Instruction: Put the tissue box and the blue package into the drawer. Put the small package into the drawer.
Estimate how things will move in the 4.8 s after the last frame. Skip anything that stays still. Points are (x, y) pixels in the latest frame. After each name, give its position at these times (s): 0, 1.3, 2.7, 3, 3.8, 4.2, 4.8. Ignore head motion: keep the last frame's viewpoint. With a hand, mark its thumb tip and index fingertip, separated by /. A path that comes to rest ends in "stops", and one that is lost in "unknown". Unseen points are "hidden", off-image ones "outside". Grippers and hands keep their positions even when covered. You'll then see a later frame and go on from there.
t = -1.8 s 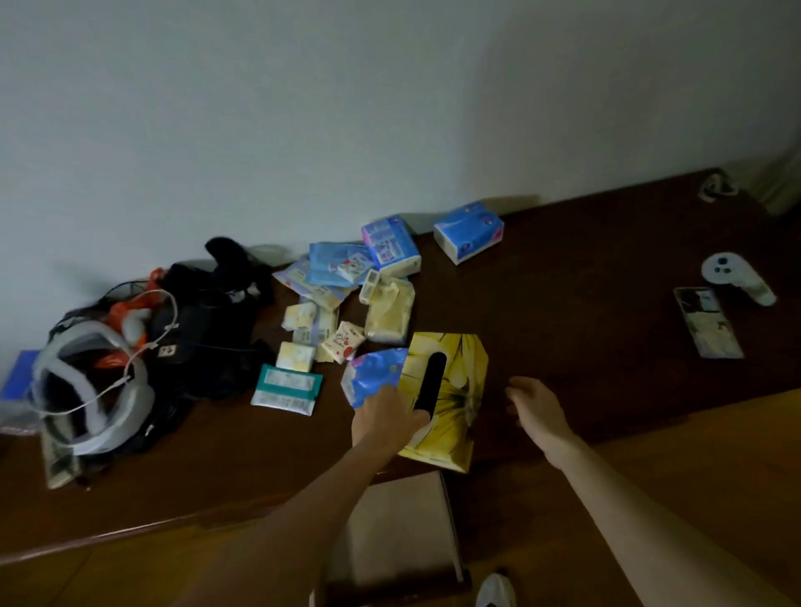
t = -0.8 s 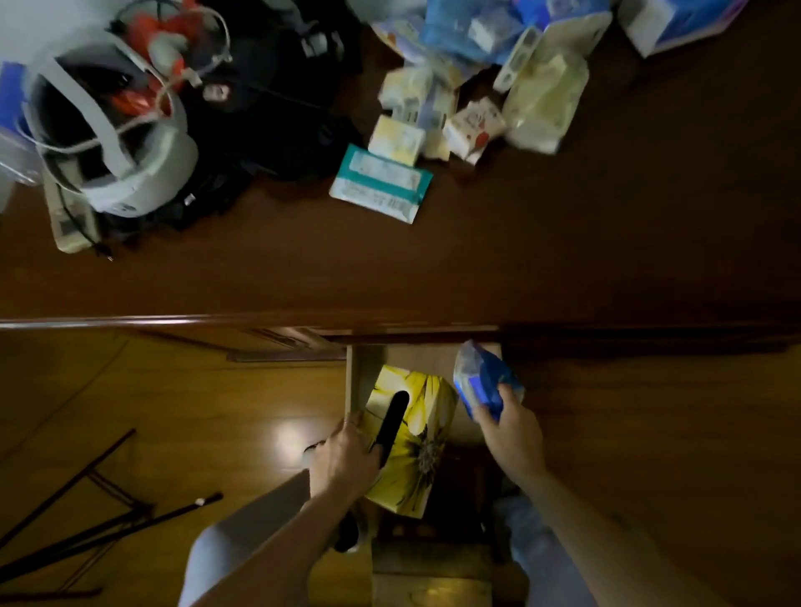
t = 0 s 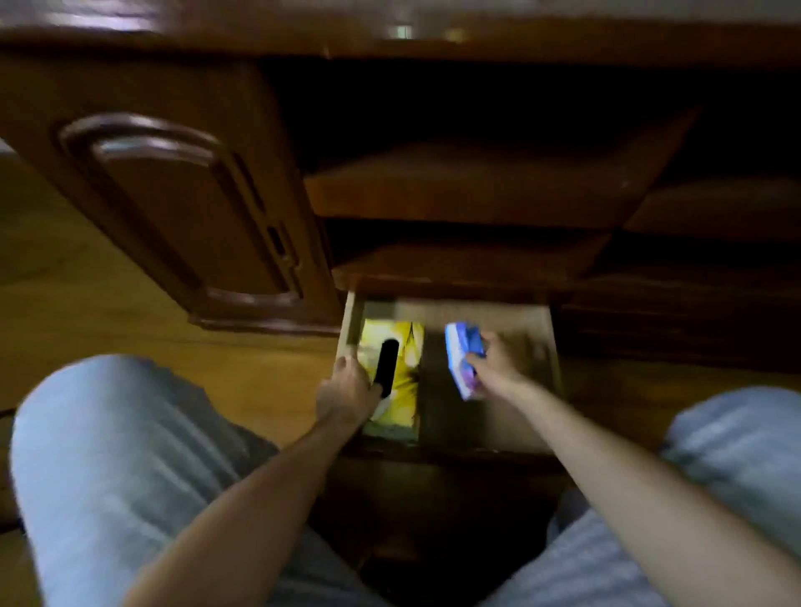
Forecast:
yellow tissue box: (390, 375) (378, 387) hidden (382, 383) stops
crumpled blue tissue package: (466, 358) (433, 411) hidden (434, 415) stops
teal and white wipes packet: hidden hidden outside (486, 35) (417, 345) (461, 356) (507, 414)
pink pocket tissue pack with red print: hidden hidden outside outside (506, 385) (526, 360) (458, 374)
pale green pocket tissue pack: hidden hidden hidden outside (494, 392) (513, 361) (445, 377)
left hand: (381, 386)/(351, 348) (378, 409)/(371, 400) outside (491, 63)/(459, 5) (416, 342)/(410, 348) (453, 359)/(458, 352) (457, 371)/(450, 368)
right hand: (473, 364)/(476, 349) (436, 418)/(437, 403) outside (560, 36)/outside (492, 384)/(505, 377) (516, 359)/(532, 345) (444, 395)/(462, 343)

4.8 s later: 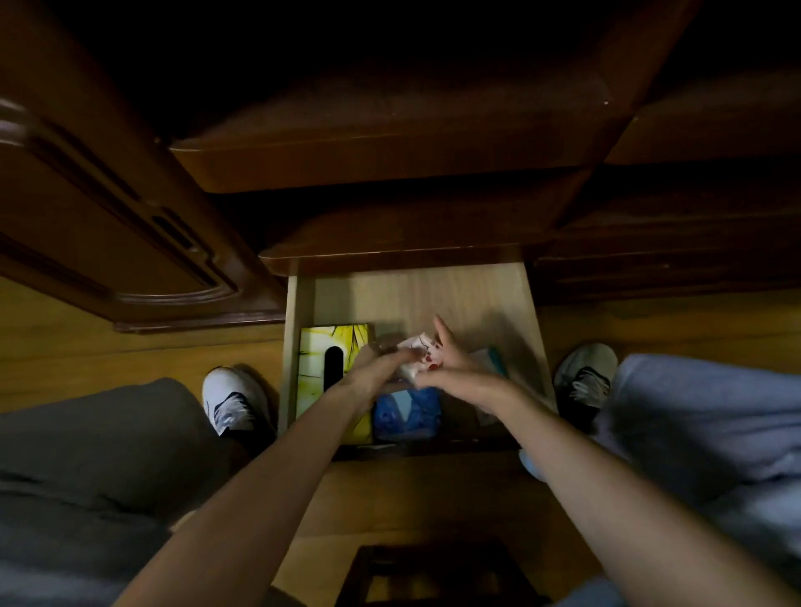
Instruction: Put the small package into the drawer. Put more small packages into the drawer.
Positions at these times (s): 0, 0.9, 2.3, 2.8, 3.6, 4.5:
pink pocket tissue pack with red print: (425, 354) (398, 320) (413, 339) stops
pale green pocket tissue pack: (411, 360) (385, 328) (386, 342) stops
pale yellow pocket tissue pack: outside outside outside outside outside (336, 216)
cream soft tissue package: outside outside outside outside outside (452, 272)
left hand: (423, 353)/(416, 348) (328, 308)/(340, 312) (357, 366)/(352, 341) (342, 122)/(363, 103) outside (368, 216)/(315, 168)
right hand: (411, 384)/(427, 316) (399, 322)/(403, 322) (415, 341)/(422, 341) (446, 120)/(426, 122) outside (424, 318)/(448, 319)

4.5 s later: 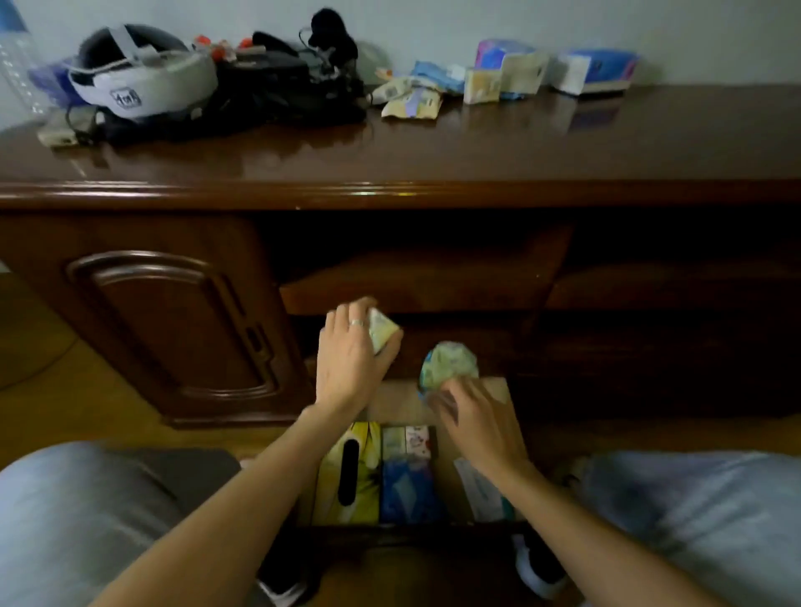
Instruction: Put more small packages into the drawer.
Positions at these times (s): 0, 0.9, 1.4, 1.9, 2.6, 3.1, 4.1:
crumpled blue tissue package: (409, 489) (435, 424) (448, 391) (446, 399) stops
pink pocket tissue pack with red print: (418, 441) (418, 441) (418, 441) (419, 491) (420, 511) stops
pale green pocket tissue pack: (394, 442) (394, 442) (394, 442) (396, 490) (393, 507) stops
pale yellow pocket tissue pack: (380, 329) (365, 442) (374, 437) (362, 444) (398, 452) (394, 473) hidden
cream soft tissue package: (448, 370) (407, 479) (463, 396) (467, 401) stops
left hand: (399, 330)/(371, 303) (378, 442)/(361, 428) (389, 437)/(371, 427) (373, 447)/(359, 431) (391, 454)/(390, 431) (365, 471)/(370, 441) (404, 127)/(412, 113)
right hand: (429, 398)/(445, 400) (403, 492)/(417, 486) (434, 426)/(445, 399) (412, 493)/(405, 474) (399, 445)/(398, 434) (401, 479)/(401, 464) (500, 133)/(495, 107)

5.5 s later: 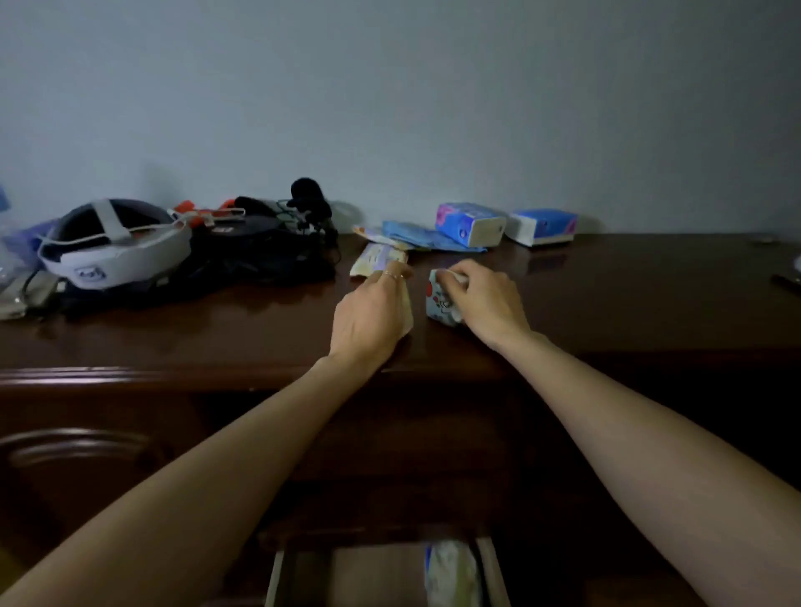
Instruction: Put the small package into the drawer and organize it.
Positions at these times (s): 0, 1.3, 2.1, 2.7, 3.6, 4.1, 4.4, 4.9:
light blue pocket tissue pack with red print: (442, 298) outside stops
cream and white pocket tissue pack: (459, 282) outside outside outside outside stops
pale yellow pocket tissue pack: (403, 313) outside outside outside outside outside stops
left hand: (402, 282)/(409, 266) outside outside outside outside outside outside outside
right hand: (441, 268)/(447, 276) outside outside outside outside outside/(400, 588) outside/(404, 606) outside/(465, 575)

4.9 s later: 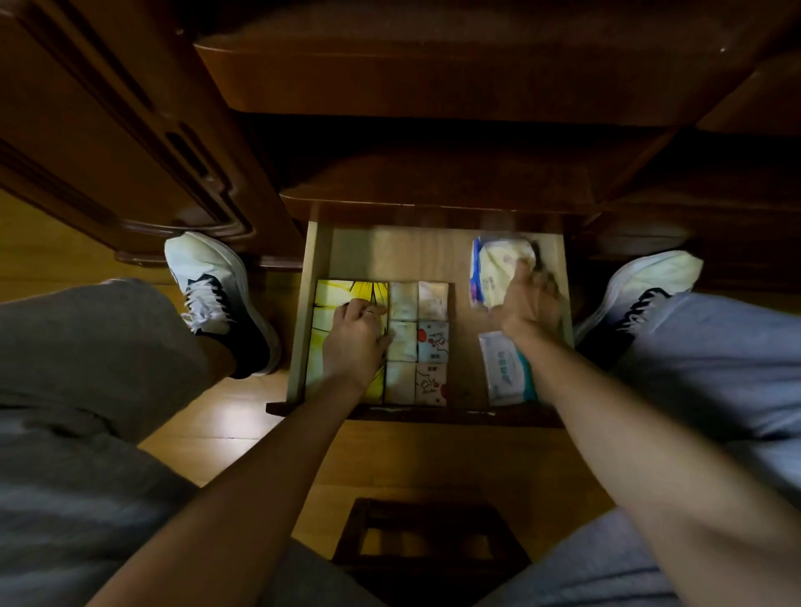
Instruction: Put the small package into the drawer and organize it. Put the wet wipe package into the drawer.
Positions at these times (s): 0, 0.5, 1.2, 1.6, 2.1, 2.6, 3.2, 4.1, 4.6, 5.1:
crumpled blue tissue package: (478, 272) (478, 272) (505, 270) (503, 274) (426, 355) (417, 375) (430, 369) (438, 367) (432, 399) (432, 399)
cream soft tissue package: (507, 269) (426, 301) (421, 358) (422, 361) hidden hidden hidden hidden hidden hidden
left hand: (391, 332)/(380, 311) (380, 324)/(377, 305) (431, 361)/(416, 316) (421, 381)/(408, 337) (361, 305)/(361, 301) (411, 386)/(411, 313) (387, 363)/(403, 331) (397, 381)/(403, 334) (394, 378)/(404, 343) (421, 300)/(424, 290)
right hand: (487, 313)/(520, 265) (431, 325)/(432, 293) (470, 286)/(480, 281) (489, 306)/(493, 301) (413, 393)/(408, 389) (419, 393)/(420, 327) (436, 385)/(417, 335) (432, 376)/(428, 339) (473, 341)/(456, 330) (485, 297)/(476, 291)

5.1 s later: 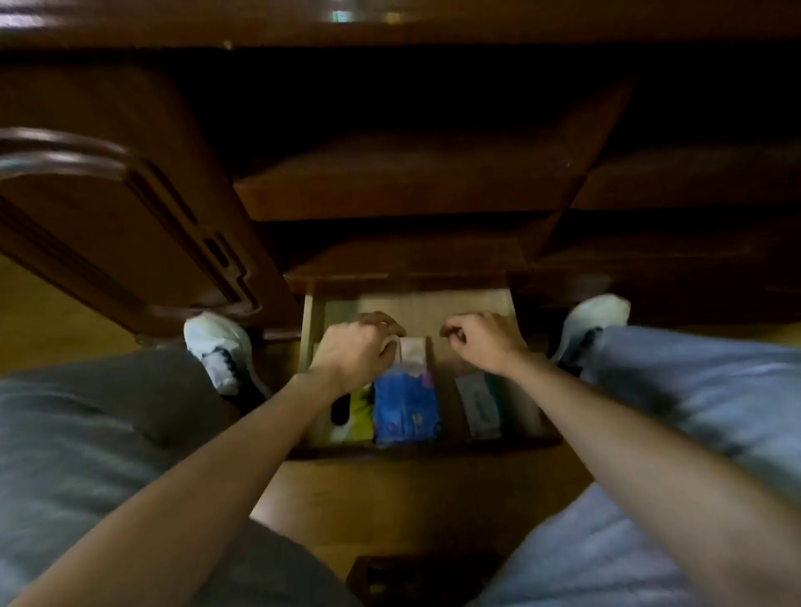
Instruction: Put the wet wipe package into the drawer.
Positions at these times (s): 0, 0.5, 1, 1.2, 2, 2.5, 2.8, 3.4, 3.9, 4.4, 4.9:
teal and white wipes packet: (479, 405) (479, 405) (479, 405) (479, 405) (479, 405) (479, 405) (479, 405) (479, 405) (483, 405) (487, 358) (450, 399)
pastel wet wipe package with white lid: hidden outside outside outside outside (353, 251) (343, 305) (363, 324) (368, 328) (368, 335) (358, 339)
flat light blue wet wipe package: hidden outside outside outside outside (491, 257) (445, 325) (442, 343) (407, 376) (423, 385) (419, 418)
slim yellow and lilac wipes packet: hidden outside outside outside outside (386, 335) (398, 370) (398, 274) (397, 280) (396, 286) (395, 292)
left hand: (397, 340)/(399, 333) outside outside outside outside (374, 316)/(381, 268) (353, 293)/(377, 287) (380, 325)/(367, 312) (375, 331)/(333, 268) (383, 334)/(353, 301) (370, 330)/(336, 305)
right hand: (449, 337)/(442, 333) outside outside outside outside (444, 249)/(426, 247) (414, 312)/(400, 299) (491, 304)/(487, 296) (489, 408)/(478, 377) (487, 338)/(482, 336) (446, 386)/(446, 362)

